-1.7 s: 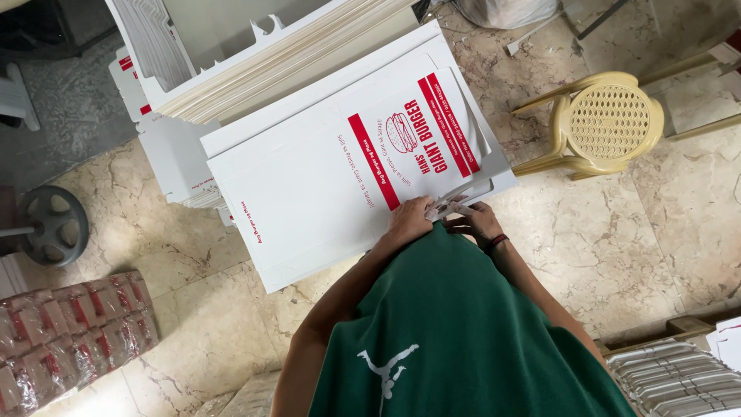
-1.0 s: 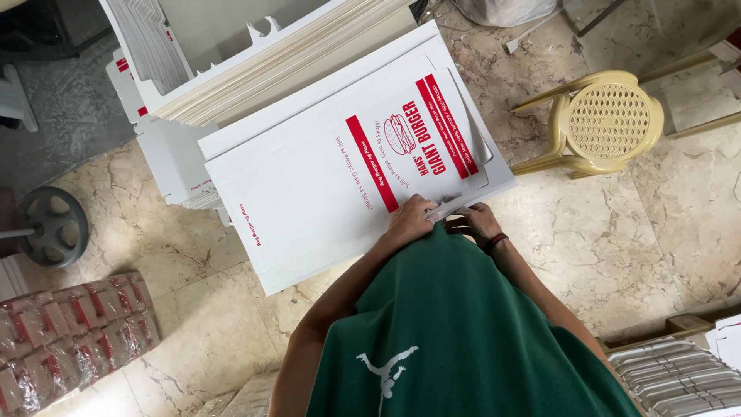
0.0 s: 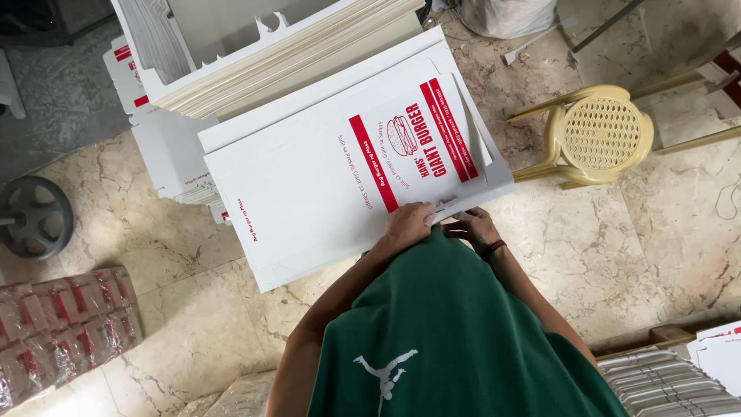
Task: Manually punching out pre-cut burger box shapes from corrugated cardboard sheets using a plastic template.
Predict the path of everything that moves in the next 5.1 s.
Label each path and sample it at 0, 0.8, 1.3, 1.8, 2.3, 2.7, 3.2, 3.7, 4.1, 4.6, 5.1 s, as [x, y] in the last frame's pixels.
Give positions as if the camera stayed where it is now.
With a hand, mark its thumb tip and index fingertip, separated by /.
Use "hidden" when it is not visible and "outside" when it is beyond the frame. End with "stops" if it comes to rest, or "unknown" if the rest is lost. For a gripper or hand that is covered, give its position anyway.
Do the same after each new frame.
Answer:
left hand: [432, 218]/[434, 215] [435, 218]/[430, 217] [440, 221]/[436, 210] [428, 208]/[429, 202] [424, 211]/[428, 202] [432, 221]/[433, 207] [438, 222]/[438, 207] [431, 212]/[428, 201] [412, 210]/[412, 201] [431, 214]/[429, 202] [437, 220]/[438, 206]
right hand: [453, 215]/[449, 208] [448, 216]/[445, 203] [452, 218]/[449, 205] [449, 220]/[447, 205] [451, 221]/[449, 206] [453, 218]/[450, 207] [448, 217]/[448, 200] [452, 218]/[451, 208] [454, 215]/[451, 204] [449, 205]/[452, 211] [519, 171]/[484, 173]

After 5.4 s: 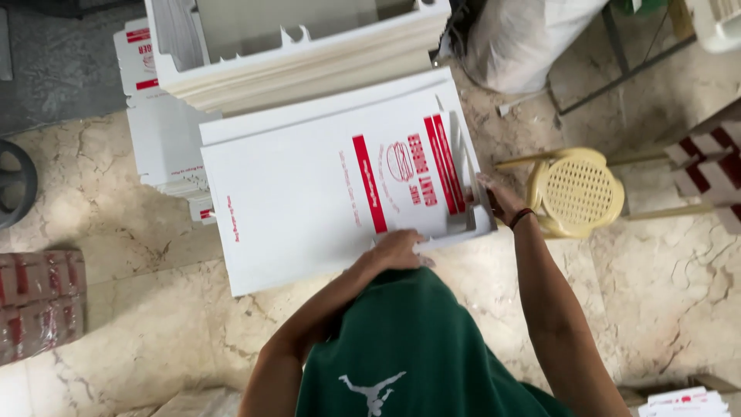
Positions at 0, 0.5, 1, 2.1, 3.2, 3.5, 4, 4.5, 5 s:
bunch of white burger-box cardboard sheets with red print: [345, 191] [345, 190] [342, 171] [339, 174] [340, 182] [337, 177] [340, 176] [353, 196] [351, 192]
left hand: [428, 260]/[424, 245] [435, 170]/[440, 144] [426, 154]/[441, 128] [424, 155]/[437, 128] [395, 120]/[392, 114] [392, 115]/[392, 113] [379, 132]/[373, 111] [324, 136]/[323, 122] [263, 156]/[255, 140]
right hand: [477, 176]/[473, 181] [466, 133]/[471, 155] [447, 122]/[456, 134] [431, 95]/[442, 102] [414, 116]/[418, 109] [408, 112]/[406, 102] [393, 118]/[401, 114] [514, 143]/[524, 138] [397, 247]/[400, 251]

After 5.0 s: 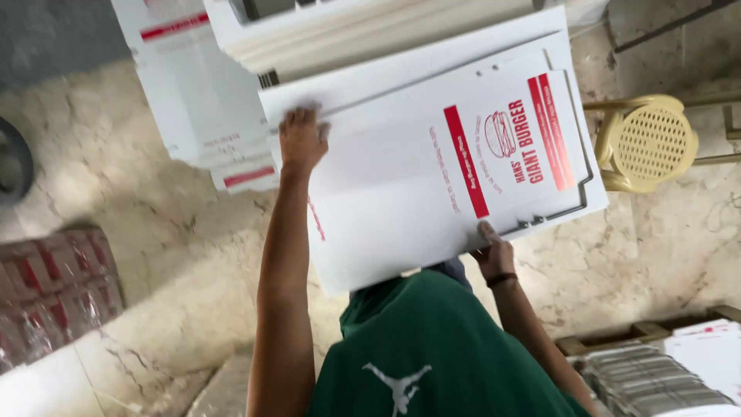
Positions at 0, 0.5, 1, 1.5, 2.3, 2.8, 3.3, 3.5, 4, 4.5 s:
left hand: [328, 126]/[318, 106] [422, 217]/[429, 188] [431, 234]/[445, 204] [424, 236]/[439, 206] [427, 237]/[440, 209] [445, 231]/[477, 205] [447, 233]/[484, 209] [449, 232]/[487, 209] [448, 230]/[485, 209] [465, 255]/[479, 219]
right hand: [485, 223]/[481, 225] [470, 237]/[469, 240] [461, 256]/[433, 275] [448, 233]/[449, 229] [447, 235]/[452, 234] [449, 238]/[439, 238] [448, 235]/[442, 255] [452, 237]/[443, 258] [457, 236]/[450, 258] [476, 240]/[475, 241]

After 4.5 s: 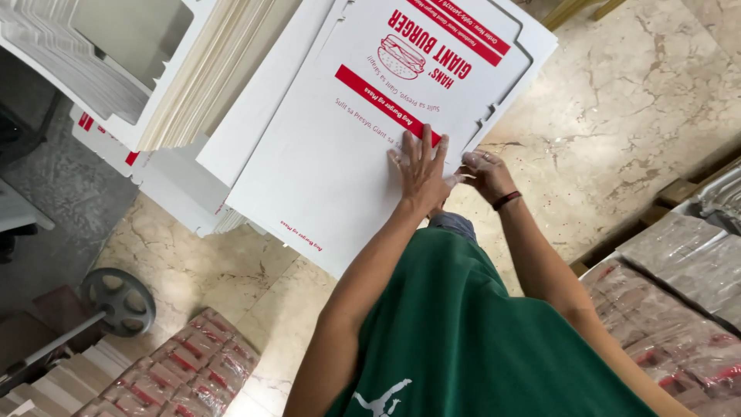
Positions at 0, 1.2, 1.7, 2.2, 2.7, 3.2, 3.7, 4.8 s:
bunch of white burger-box cardboard sheets with red print: [380, 122] [384, 125] [379, 126] [377, 124] [357, 138] [369, 145] [395, 139] [398, 155]
left hand: [453, 181]/[446, 139] [447, 147]/[450, 131] [443, 148]/[443, 135] [399, 150]/[403, 140] [327, 155]/[323, 130] [373, 163]/[370, 143] [493, 174]/[489, 164] [324, 136]/[315, 124]
right hand: [465, 158]/[465, 159] [470, 145]/[470, 149] [466, 136]/[469, 140] [472, 134]/[476, 134] [500, 101]/[505, 104] [504, 118]/[499, 115] [526, 140]/[500, 137] [485, 175]/[483, 174]

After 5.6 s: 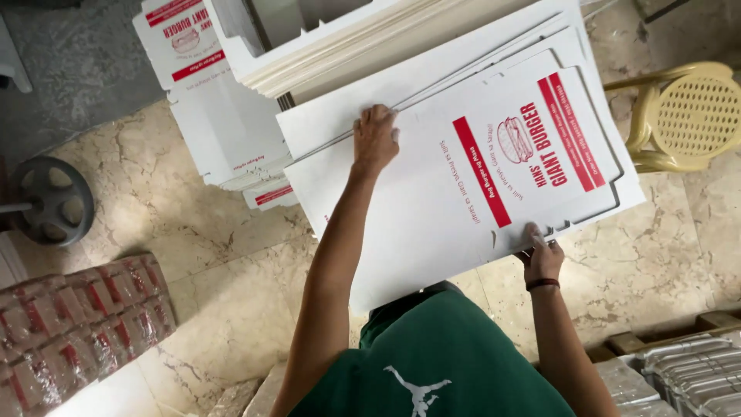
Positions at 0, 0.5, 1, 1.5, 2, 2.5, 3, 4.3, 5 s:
bunch of white burger-box cardboard sheets with red print: [454, 180] [455, 169] [452, 174] [455, 176] [449, 175] [455, 176] [453, 171] [456, 174] [477, 180]
left hand: [396, 131]/[394, 115] [394, 127]/[396, 109] [414, 121]/[412, 93] [497, 79]/[500, 53] [474, 89]/[476, 49] [471, 240]/[510, 226] [476, 230]/[509, 214] [513, 243]/[517, 237] [522, 247]/[535, 228]
right hand: [534, 224]/[535, 232] [531, 213]/[547, 212] [547, 215]/[556, 227] [576, 204]/[568, 214] [565, 207]/[552, 209] [499, 227]/[499, 257] [492, 241]/[482, 252] [568, 256]/[530, 239] [490, 251]/[481, 253]

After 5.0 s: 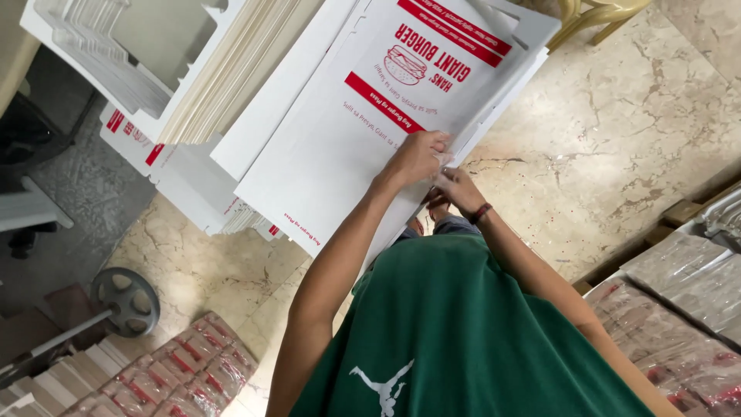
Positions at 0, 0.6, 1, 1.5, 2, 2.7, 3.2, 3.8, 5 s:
bunch of white burger-box cardboard sheets with red print: [380, 122] [382, 122] [379, 126] [382, 130] [379, 122] [384, 129] [370, 147] [369, 164] [392, 134]
left hand: [443, 161]/[450, 138] [420, 168]/[435, 125] [416, 166]/[435, 124] [417, 164]/[437, 124] [416, 161]/[441, 126] [360, 239]/[367, 206] [352, 259]/[362, 226] [366, 270]/[369, 231] [349, 259]/[367, 217]
right hand: [428, 179]/[425, 185] [441, 166]/[443, 187] [436, 164]/[439, 189] [437, 170]/[446, 194] [429, 172]/[439, 177] [406, 212]/[413, 227] [366, 259]/[372, 252] [388, 262]/[404, 256] [356, 280]/[354, 288]

